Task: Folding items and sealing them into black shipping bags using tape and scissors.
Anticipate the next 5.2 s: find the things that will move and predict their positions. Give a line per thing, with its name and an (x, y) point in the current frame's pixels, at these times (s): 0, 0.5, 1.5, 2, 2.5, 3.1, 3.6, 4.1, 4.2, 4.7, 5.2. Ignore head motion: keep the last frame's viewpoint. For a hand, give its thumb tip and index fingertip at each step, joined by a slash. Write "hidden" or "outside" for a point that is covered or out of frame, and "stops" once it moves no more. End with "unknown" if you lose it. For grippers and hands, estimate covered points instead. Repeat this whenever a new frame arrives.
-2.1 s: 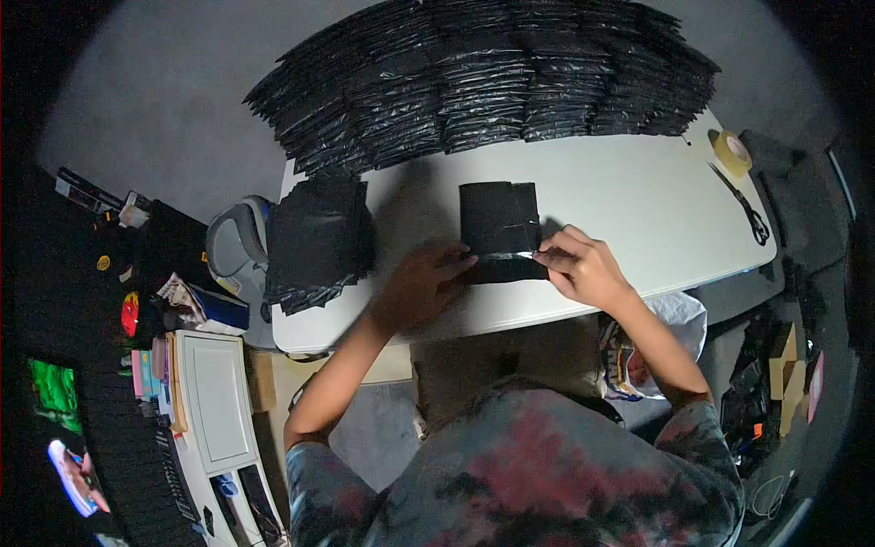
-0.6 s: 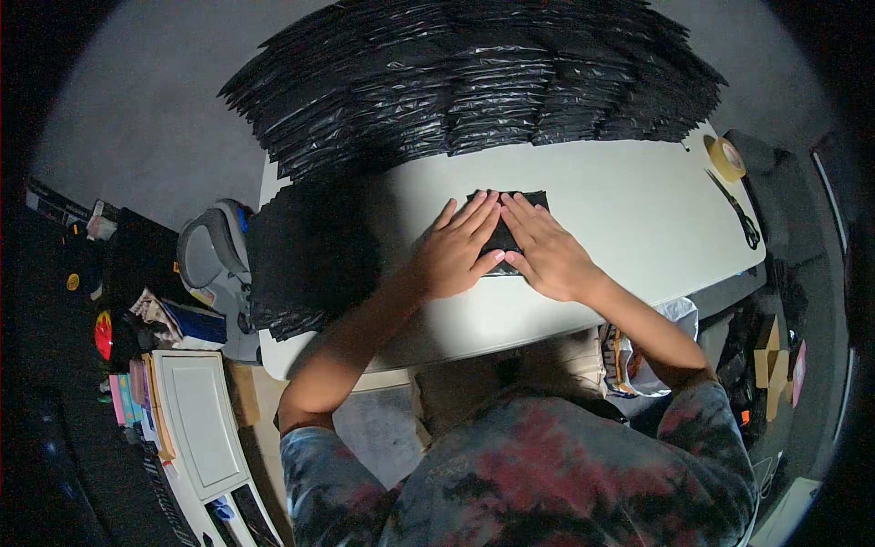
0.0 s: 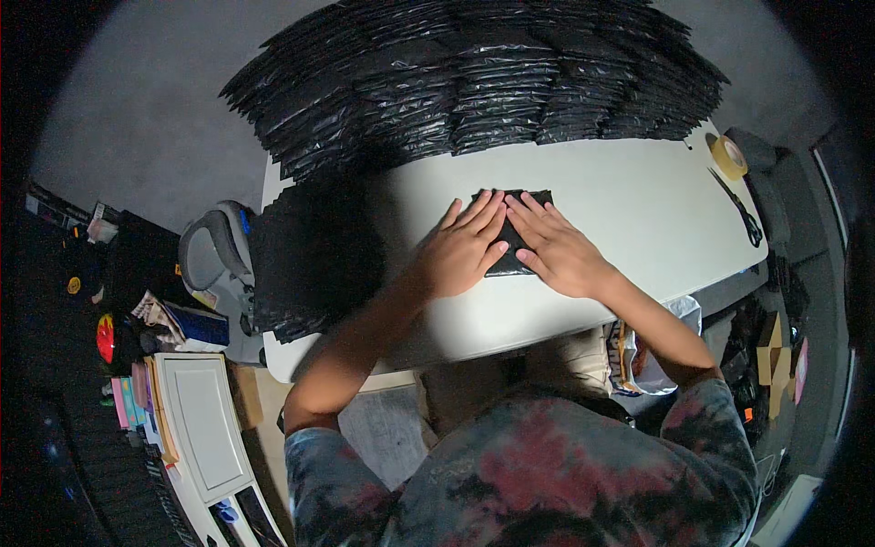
left hand: (502, 245)/(500, 205) (506, 242)/(502, 202) (503, 244)/(502, 204) (493, 262)/(496, 224) (492, 259)/(496, 222) (480, 251)/(499, 220) (489, 261)/(503, 220) (481, 254)/(504, 219) (481, 255)/(504, 224) (487, 254)/(503, 227) (539, 273)/(556, 237)
right hand: (522, 253)/(514, 208) (527, 231)/(527, 189) (537, 236)/(532, 196) (542, 245)/(533, 211) (549, 241)/(539, 207) (548, 248)/(535, 228) (555, 242)/(539, 227) (552, 241)/(539, 224) (552, 243)/(538, 226) (554, 246)/(538, 224) (534, 247)/(513, 216)

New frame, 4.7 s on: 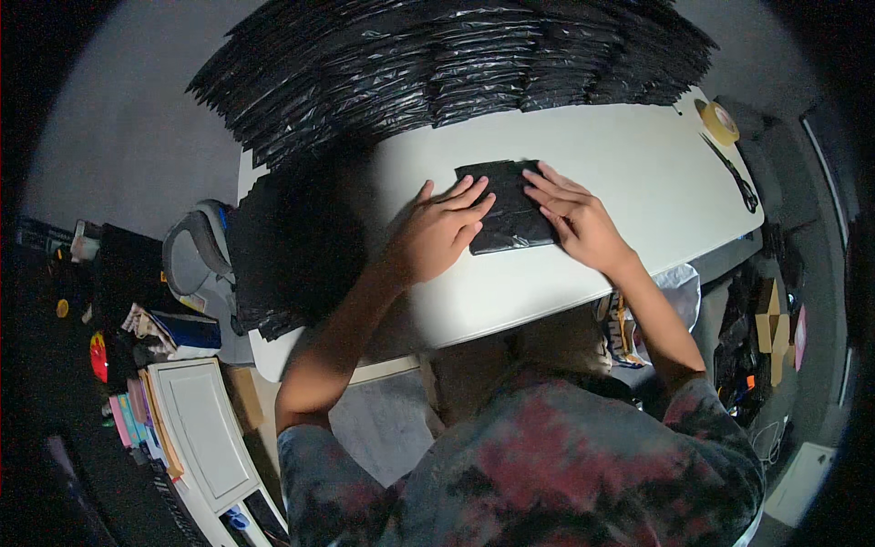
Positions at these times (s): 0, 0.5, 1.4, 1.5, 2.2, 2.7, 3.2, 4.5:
small black shipping bag: (507, 206) (492, 193) (500, 212) (505, 207) (504, 208) (520, 160) (500, 206) (513, 187)
left hand: (476, 226)/(490, 197) (533, 243)/(548, 202) (550, 369)/(551, 348) (516, 295)/(514, 277) (496, 247)/(497, 233) (457, 145)/(456, 143) (475, 157)/(448, 147) (459, 136)/(446, 146)
right hand: (546, 214)/(527, 192) (525, 217)/(500, 185) (505, 220)/(492, 186) (506, 219)/(491, 184) (492, 231)/(473, 202) (515, 167)/(499, 146) (506, 167)/(502, 154) (734, 149)/(735, 140)

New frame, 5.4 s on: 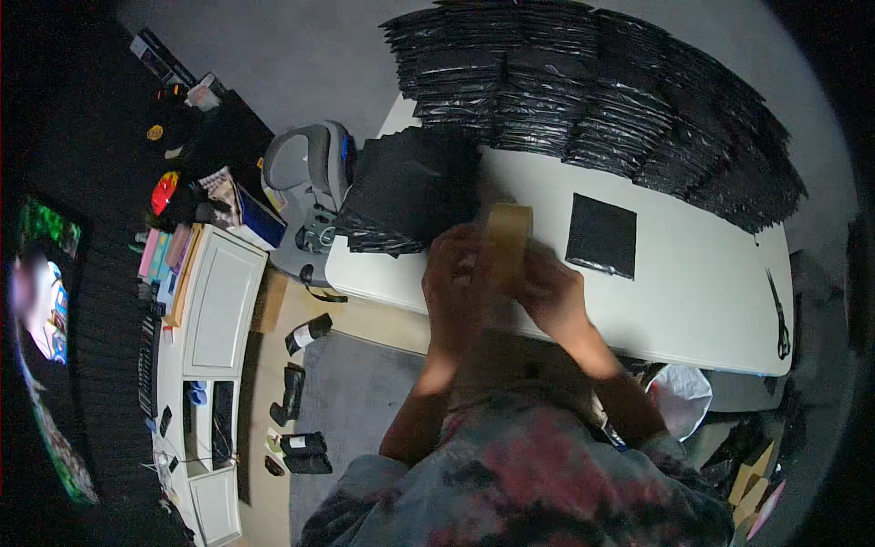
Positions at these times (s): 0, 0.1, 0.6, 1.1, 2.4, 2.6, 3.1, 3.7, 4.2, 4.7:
roll of clear packing tape: (507, 246) (502, 252) (467, 301) (480, 310) (358, 347) (357, 344) (359, 343) (362, 343) (358, 348) (358, 349)
left hand: (485, 251)/(477, 238) (483, 253)/(477, 240) (455, 285)/(452, 279) (468, 279)/(463, 268) (338, 309)/(344, 321) stops
right hand: (508, 286)/(514, 261) (504, 295)/(511, 267) (468, 335)/(470, 308) (481, 296)/(481, 274) (354, 268)/(361, 266) (352, 267)/(362, 265) (354, 261)/(359, 246) (349, 250)/(356, 245) (376, 333)/(352, 281) (378, 317)/(354, 280)

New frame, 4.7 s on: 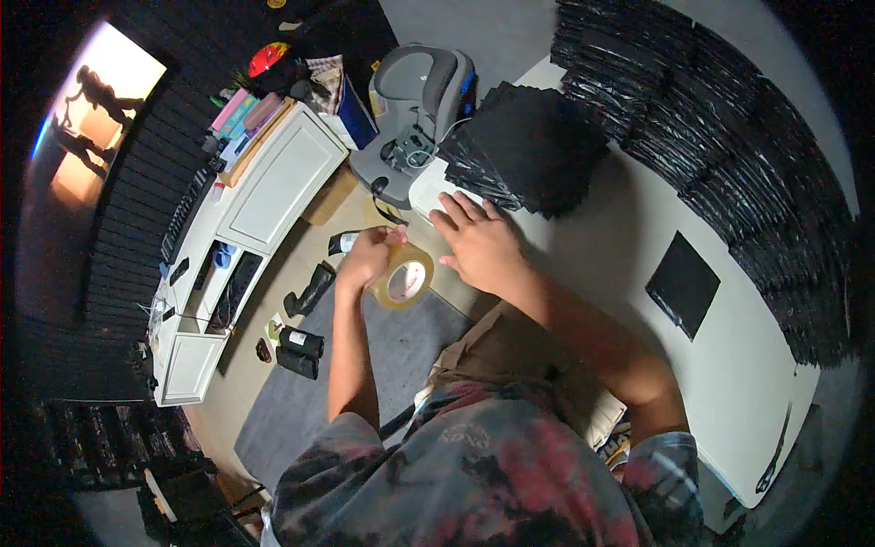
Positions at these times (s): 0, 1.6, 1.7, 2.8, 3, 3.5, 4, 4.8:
roll of clear packing tape: (403, 278) (376, 275) (350, 282) (391, 278) stops
black scissors: (775, 454) (775, 454) (775, 454) (775, 454) (770, 439) (540, 315) (488, 268) (473, 254)
left hand: (401, 229)/(399, 245) (377, 229)/(376, 237) (376, 222)/(376, 232) (401, 232)/(410, 242) (409, 226)/(418, 241) (410, 229)/(414, 241) stops
right hand: (440, 255)/(432, 209) (414, 244)/(409, 221) (408, 244)/(410, 229) (692, 493)/(698, 489) (749, 462)/(752, 453) (576, 387)/(562, 346) (487, 308)/(510, 314) (478, 300)/(513, 297)

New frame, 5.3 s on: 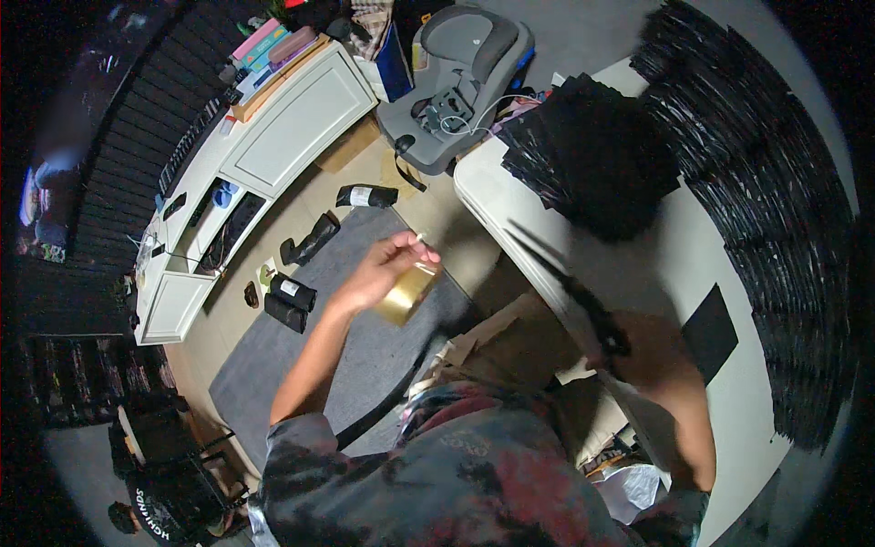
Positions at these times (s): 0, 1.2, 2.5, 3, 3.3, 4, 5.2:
roll of clear packing tape: (407, 289) (460, 302) (443, 294) stops
black scissors: (576, 291) (645, 300) stops
left hand: (422, 247)/(424, 258) (479, 291)/(484, 280) (465, 236)/(469, 260) (464, 233)/(468, 257) (466, 234)/(466, 259) (464, 234)/(464, 257) (468, 242)/(457, 261)
right hand: (589, 361)/(612, 339) (505, 224)/(510, 225) (500, 204)/(509, 204) (505, 202)/(515, 203) (508, 200)/(518, 198) (495, 258)/(500, 198) (511, 274)/(517, 226)

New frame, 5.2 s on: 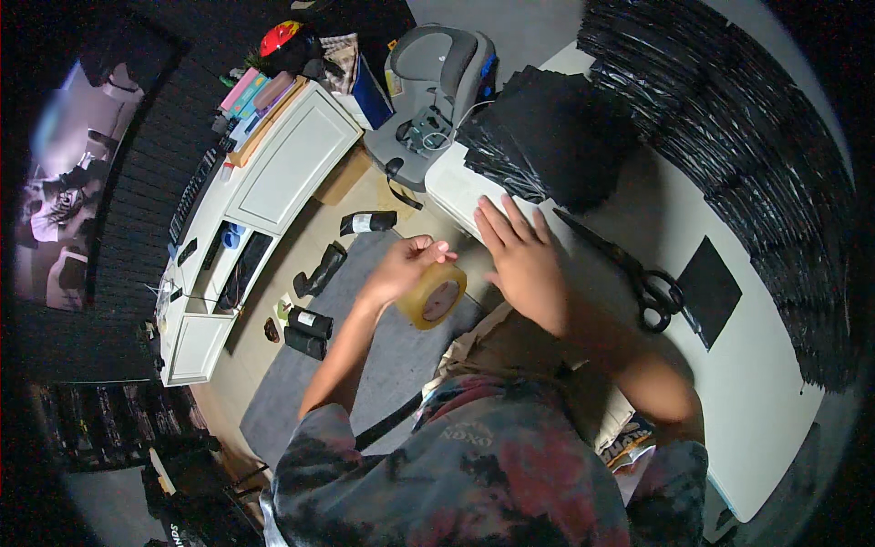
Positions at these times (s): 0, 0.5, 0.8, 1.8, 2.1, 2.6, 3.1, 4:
black scissors: (629, 267) (629, 267) (623, 265) (628, 265) (602, 300) (540, 295) (523, 274) (600, 279)
left hand: (446, 243)/(441, 264) (435, 235)/(440, 264) (433, 237)/(438, 265) (435, 237)/(441, 264) (438, 238)/(442, 266) (437, 237)/(443, 266) (439, 239)/(444, 268) (445, 273)/(451, 284)
right hand: (490, 265)/(486, 219) (667, 301)/(667, 276) (665, 308)/(675, 286) (650, 320)/(656, 293) (624, 375)/(614, 351) (555, 351)/(561, 342) (533, 331)/(550, 328) (626, 343)/(627, 317)

